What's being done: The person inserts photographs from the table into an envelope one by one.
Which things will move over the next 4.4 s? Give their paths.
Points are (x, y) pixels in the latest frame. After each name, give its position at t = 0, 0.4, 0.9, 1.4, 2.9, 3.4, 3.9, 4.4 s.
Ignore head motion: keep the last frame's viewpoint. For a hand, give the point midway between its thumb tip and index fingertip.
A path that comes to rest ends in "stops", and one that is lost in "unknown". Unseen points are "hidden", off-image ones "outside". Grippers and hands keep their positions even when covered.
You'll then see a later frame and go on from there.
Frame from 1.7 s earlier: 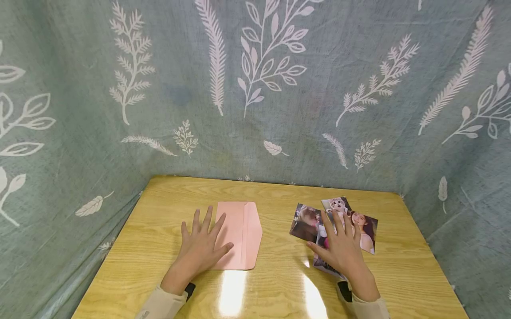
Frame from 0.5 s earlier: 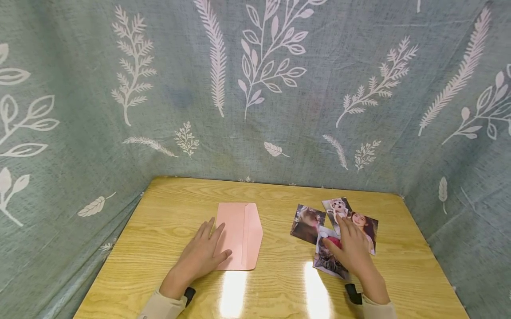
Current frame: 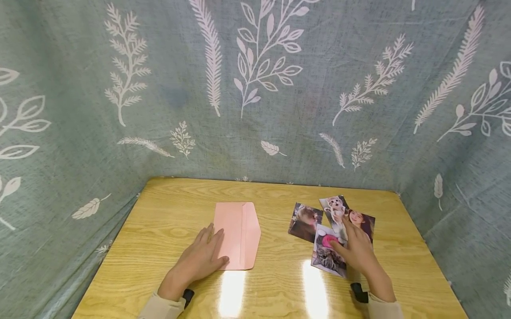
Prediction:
photo of a woman in a white top: (362, 228) (362, 228) (362, 228) (362, 228) (358, 229) (359, 229) (360, 222) (335, 222)
right hand: (332, 231) (332, 235) (332, 238) (338, 234) (365, 223) (375, 222) (380, 217) (353, 214)

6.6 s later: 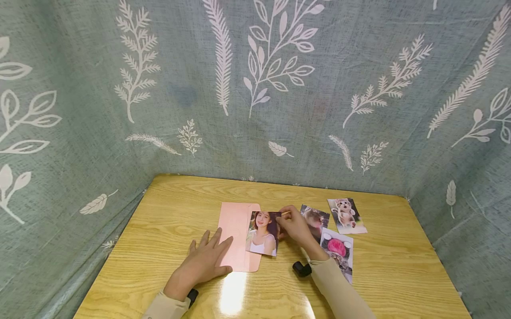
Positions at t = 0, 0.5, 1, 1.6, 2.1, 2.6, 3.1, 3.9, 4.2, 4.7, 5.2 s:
photo of a woman in a white top: (263, 234) (259, 236) (255, 236) (252, 238) (253, 238) (254, 238) (252, 237) (249, 239) stops
right hand: (272, 216) (266, 218) (260, 218) (252, 219) (257, 220) (260, 224) (257, 223) (252, 225) (249, 226) stops

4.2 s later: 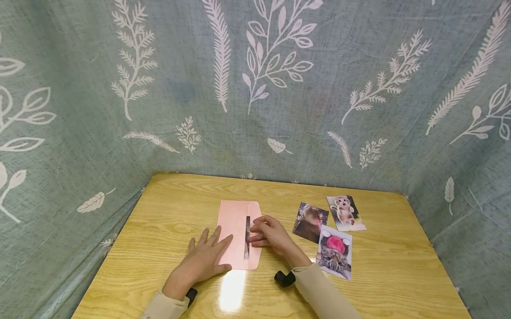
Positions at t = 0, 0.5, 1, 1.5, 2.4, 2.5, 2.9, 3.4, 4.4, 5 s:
right hand: (248, 224) (246, 225) (246, 225) (253, 226) (303, 225) (310, 225) (333, 228) (343, 236) (340, 244) (345, 241)

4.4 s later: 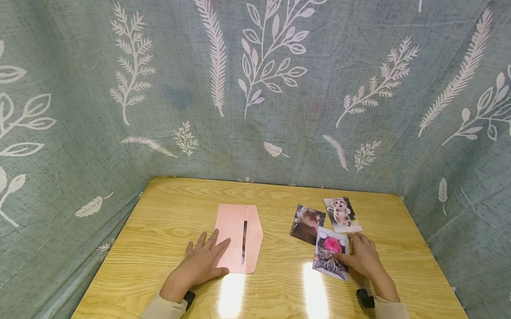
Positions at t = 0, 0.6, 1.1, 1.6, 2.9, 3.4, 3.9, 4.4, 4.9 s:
photo of a cat with a pink flower: (331, 253) (330, 255) (330, 254) (329, 250) (304, 237) (294, 235) (283, 233) (273, 234) (266, 233)
right hand: (336, 245) (342, 242) (344, 239) (346, 237) (321, 223) (310, 220) (297, 218) (287, 217) (279, 216)

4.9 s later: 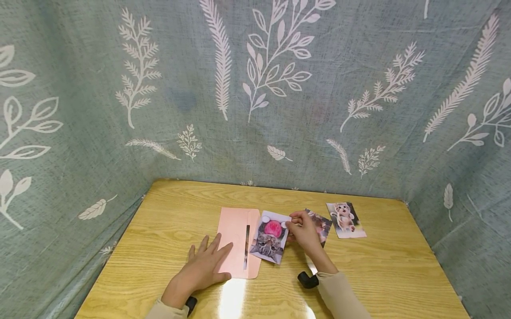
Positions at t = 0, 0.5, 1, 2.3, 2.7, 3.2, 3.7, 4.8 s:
photo of a cat with a pink flower: (271, 237) (266, 239) (263, 241) (255, 244) (254, 244) (254, 244) (254, 245) (249, 246)
right hand: (282, 221) (277, 221) (272, 222) (257, 223) (257, 223) (261, 229) (261, 232) (252, 233)

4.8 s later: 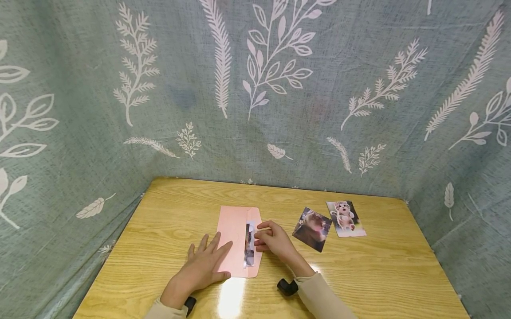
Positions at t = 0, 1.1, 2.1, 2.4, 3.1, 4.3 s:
right hand: (251, 232) (246, 232) (245, 233) (244, 234) (256, 230) (313, 220)

